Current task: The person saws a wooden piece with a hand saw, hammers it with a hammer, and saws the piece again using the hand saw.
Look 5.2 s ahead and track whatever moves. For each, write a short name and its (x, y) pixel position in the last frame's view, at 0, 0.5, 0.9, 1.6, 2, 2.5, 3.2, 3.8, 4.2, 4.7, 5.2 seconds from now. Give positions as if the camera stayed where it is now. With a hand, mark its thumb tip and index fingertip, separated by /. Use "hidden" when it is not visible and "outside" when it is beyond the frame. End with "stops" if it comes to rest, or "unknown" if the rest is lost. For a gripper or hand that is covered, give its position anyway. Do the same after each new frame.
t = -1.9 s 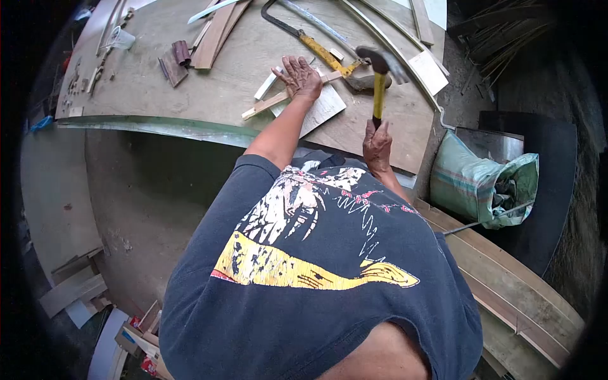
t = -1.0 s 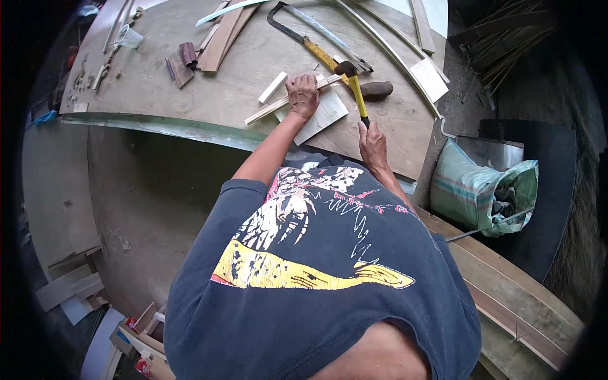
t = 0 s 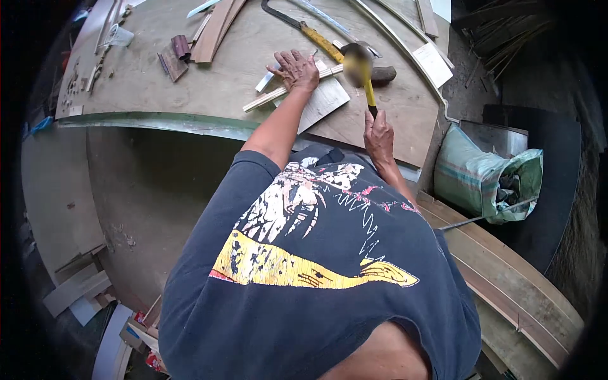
claw hammer with yellow and black handle: (368, 84) (374, 82) (366, 82) (363, 80) (359, 79) (351, 82) (390, 65) (360, 77) (352, 82) (351, 78) (355, 69)
left hand: (311, 57)/(292, 51) (310, 56)/(291, 50) (326, 80)/(315, 65) (320, 79)/(314, 71) (320, 67)/(309, 61) (318, 60)/(298, 48) (315, 61)/(295, 50) (318, 77)/(310, 69) (317, 75)/(307, 66) (309, 72)/(300, 70) (306, 71)/(296, 68)
right hand: (366, 113)/(375, 118) (371, 114)/(378, 118) (365, 112)/(371, 117) (364, 110)/(370, 115) (363, 111)/(370, 115) (363, 111)/(370, 111) (380, 97)/(387, 102) (364, 109)/(370, 113) (357, 113)/(364, 116) (356, 109)/(363, 113) (358, 101)/(363, 99)

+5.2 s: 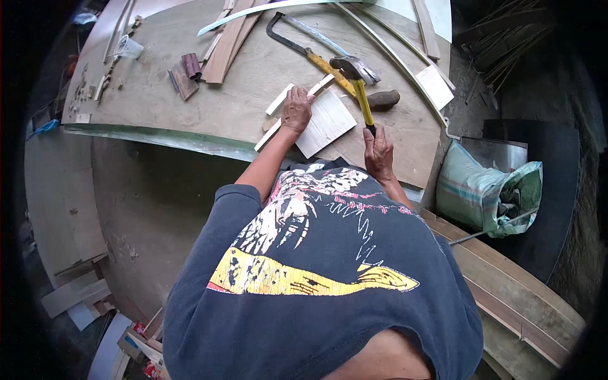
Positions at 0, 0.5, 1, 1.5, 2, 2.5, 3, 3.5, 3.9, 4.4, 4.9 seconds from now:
claw hammer with yellow and black handle: (363, 98) (351, 86) (346, 88) (348, 85) (361, 87) (369, 97) (375, 96) (376, 95) (369, 90) (360, 92) (377, 81)
long thin wooden strip: (294, 111) (303, 111) (300, 116) (299, 116) (302, 127) (298, 123) hidden hidden hidden (298, 118) (309, 113)
small pale wood offcut: (346, 71) (346, 71) (346, 71) (346, 71) (346, 71) (346, 71) (346, 71) (322, 60) (303, 53) (279, 45) (282, 50)
small brown wood block: hidden hidden hidden hidden (329, 84) (329, 84) hidden hidden hidden (297, 40) (299, 40)
left hand: (314, 97)/(305, 93) (312, 98)/(301, 95) (309, 101)/(297, 100) (307, 103)/(295, 101) (320, 101)/(313, 101) (325, 99)/(319, 95) (336, 86)/(333, 79) (350, 74)/(348, 64) (351, 74)/(348, 65) (310, 71)/(298, 59) (329, 102)/(330, 96)
right hand: (366, 129)/(370, 127) (359, 117)/(364, 119) (353, 119)/(359, 124) (356, 113)/(362, 117) (368, 120)/(373, 126) (376, 129)/(380, 133) (377, 123)/(381, 129) (376, 119)/(379, 127) (370, 113)/(372, 122) (361, 115)/(366, 121) (376, 105)/(382, 113)

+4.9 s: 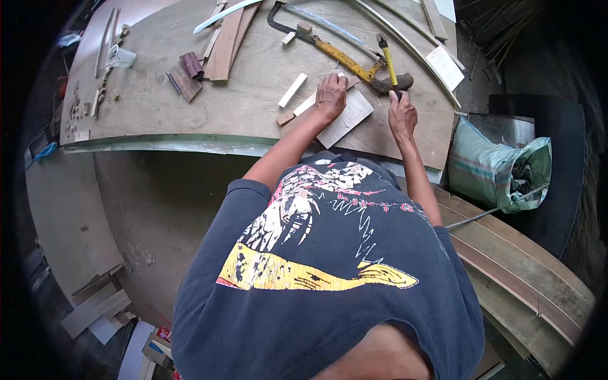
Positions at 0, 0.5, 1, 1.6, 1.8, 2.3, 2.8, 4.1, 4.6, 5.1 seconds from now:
claw hammer with yellow and black handle: (389, 65) (397, 32) (397, 27) (401, 36) stops
yellow-framed hacksaw: (339, 55) (339, 55) (339, 55) (336, 58) (336, 58) (380, 38) (369, 77) (365, 80) (336, 62) (357, 59)
small pale wood offcut: (289, 38) (289, 38) (289, 38) (289, 38) (289, 38) (289, 38) (289, 38) (289, 38) (286, 40) (330, 69)
left hand: (344, 90)/(344, 83) (341, 95)/(338, 79) (340, 94)/(339, 80) (334, 94)/(341, 80) (325, 97)/(336, 80) (336, 101)/(346, 87) (342, 97)/(347, 88) (311, 64)/(310, 57) (291, 43)/(287, 34) (330, 68)/(328, 67)
right hand: (393, 91)/(399, 98) (407, 49)/(417, 49) (398, 56)/(398, 47) (385, 102)/(380, 83) (385, 106)/(382, 89) (412, 79)/(414, 79) (403, 127)/(405, 132) (403, 132)/(409, 137) (369, 110)/(375, 114) (384, 112)/(389, 119)

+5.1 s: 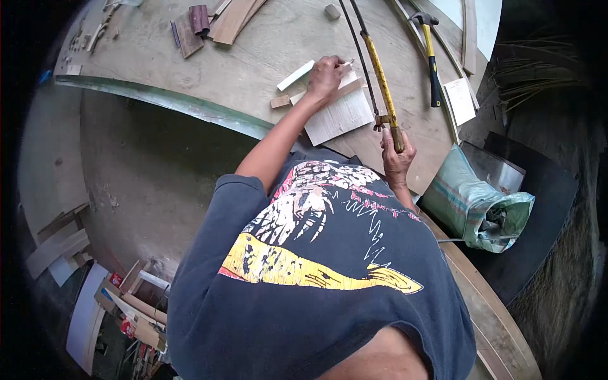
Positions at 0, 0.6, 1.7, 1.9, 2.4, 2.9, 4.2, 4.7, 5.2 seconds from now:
yellow-framed hacksaw: (377, 66) (384, 82) (378, 87) (380, 87) (379, 89) (379, 89) (367, 97) (367, 98) (371, 100)
long thin wooden strip: (327, 101) (327, 101) (327, 101) (327, 101) (327, 101) (327, 101) (327, 101) (327, 101) (315, 107)
small pale wood offcut: (344, 66) (351, 74) (353, 77) (351, 77) (351, 77) (351, 78) hidden hidden hidden
left hand: (345, 65)/(343, 63) (349, 78)/(346, 77) (353, 93)/(353, 80) (353, 95)/(354, 83) (353, 96)/(355, 84) (354, 92)/(354, 83) (347, 99)/(349, 93) (348, 97)/(349, 95) (336, 76)/(323, 72)
right hand: (385, 130)/(387, 138) (392, 144)/(394, 148) (390, 142)/(392, 147) (391, 142)/(394, 148) (391, 143)/(394, 150) (391, 143)/(393, 148) (384, 155)/(388, 158) stops

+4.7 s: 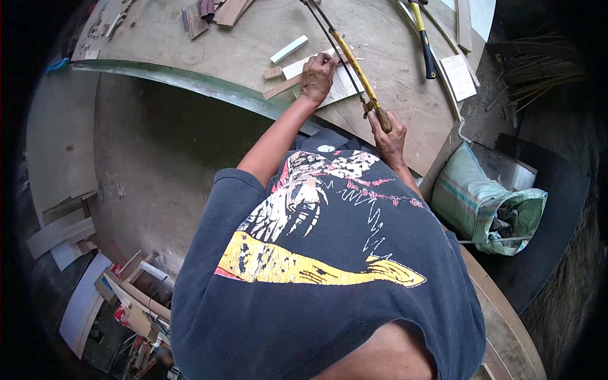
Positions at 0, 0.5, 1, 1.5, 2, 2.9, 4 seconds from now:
yellow-framed hacksaw: (351, 58) (354, 59) (343, 63) (345, 63) (345, 45) stops
left hand: (336, 64)/(337, 63) (325, 48)/(313, 45) (328, 53)/(317, 46) (329, 55)/(314, 46) (333, 51)/(316, 42) stops
right hand: (370, 114)/(376, 121) (371, 113)/(375, 122) (365, 117)/(375, 122) (367, 119)/(376, 123) (361, 96)/(368, 102) (353, 85)/(360, 91) (357, 91)/(365, 97)

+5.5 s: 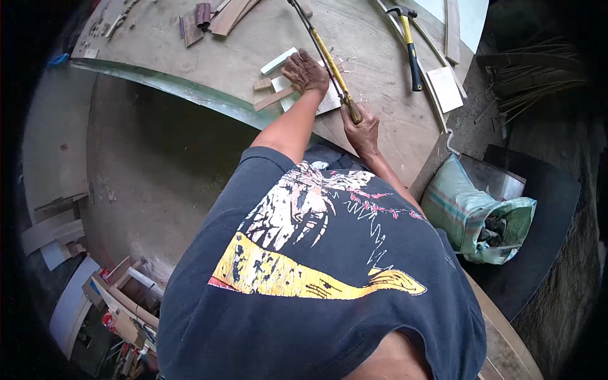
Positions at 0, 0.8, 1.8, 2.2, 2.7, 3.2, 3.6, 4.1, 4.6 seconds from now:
yellow-framed hacksaw: (327, 57) (325, 44) (327, 48) (334, 64) (332, 61) (321, 50) (325, 45) (331, 50) (347, 45)
right hand: (344, 107)/(352, 115) (338, 89)/(346, 98) (340, 93)/(347, 100) (346, 113)/(355, 120) (347, 109)/(354, 116) (336, 94)/(343, 100) (336, 83)/(342, 91) (345, 92)/(349, 99) (356, 94)/(359, 97)

